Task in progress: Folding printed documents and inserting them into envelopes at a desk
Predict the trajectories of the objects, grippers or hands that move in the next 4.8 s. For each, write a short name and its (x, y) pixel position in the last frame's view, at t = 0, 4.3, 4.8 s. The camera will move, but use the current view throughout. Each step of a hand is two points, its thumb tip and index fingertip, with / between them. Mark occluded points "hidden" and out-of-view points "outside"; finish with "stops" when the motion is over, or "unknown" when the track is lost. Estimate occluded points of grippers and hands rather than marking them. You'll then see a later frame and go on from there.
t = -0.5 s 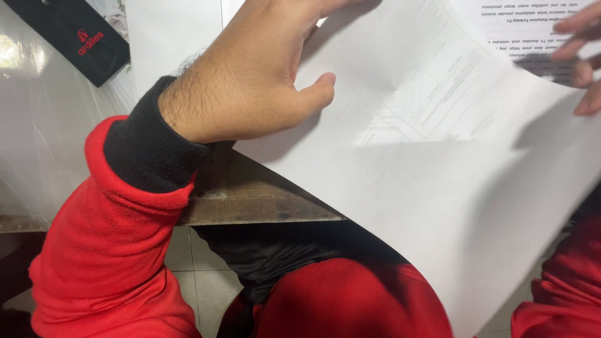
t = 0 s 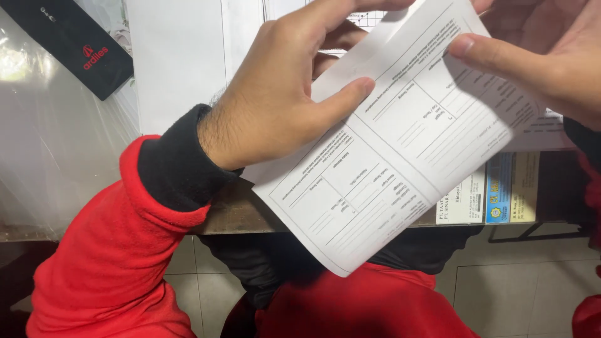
white printed form sheet: (394, 146) (404, 56) (410, 68)
left hand: (366, 81)/(401, 4) (348, 1)/(330, 4) unknown

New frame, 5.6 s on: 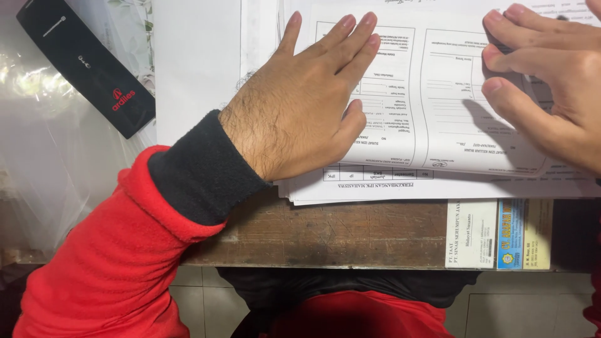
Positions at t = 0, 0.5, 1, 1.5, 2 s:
left hand: (359, 107)/(375, 37) (346, 103)/(373, 38) (347, 106)/(374, 36) (349, 107)/(372, 38) (352, 113)/(379, 44)
right hand: (490, 86)/(482, 61) (483, 95)/(488, 58) (481, 110)/(494, 52) (477, 118)/(493, 50) (468, 130)/(492, 55)

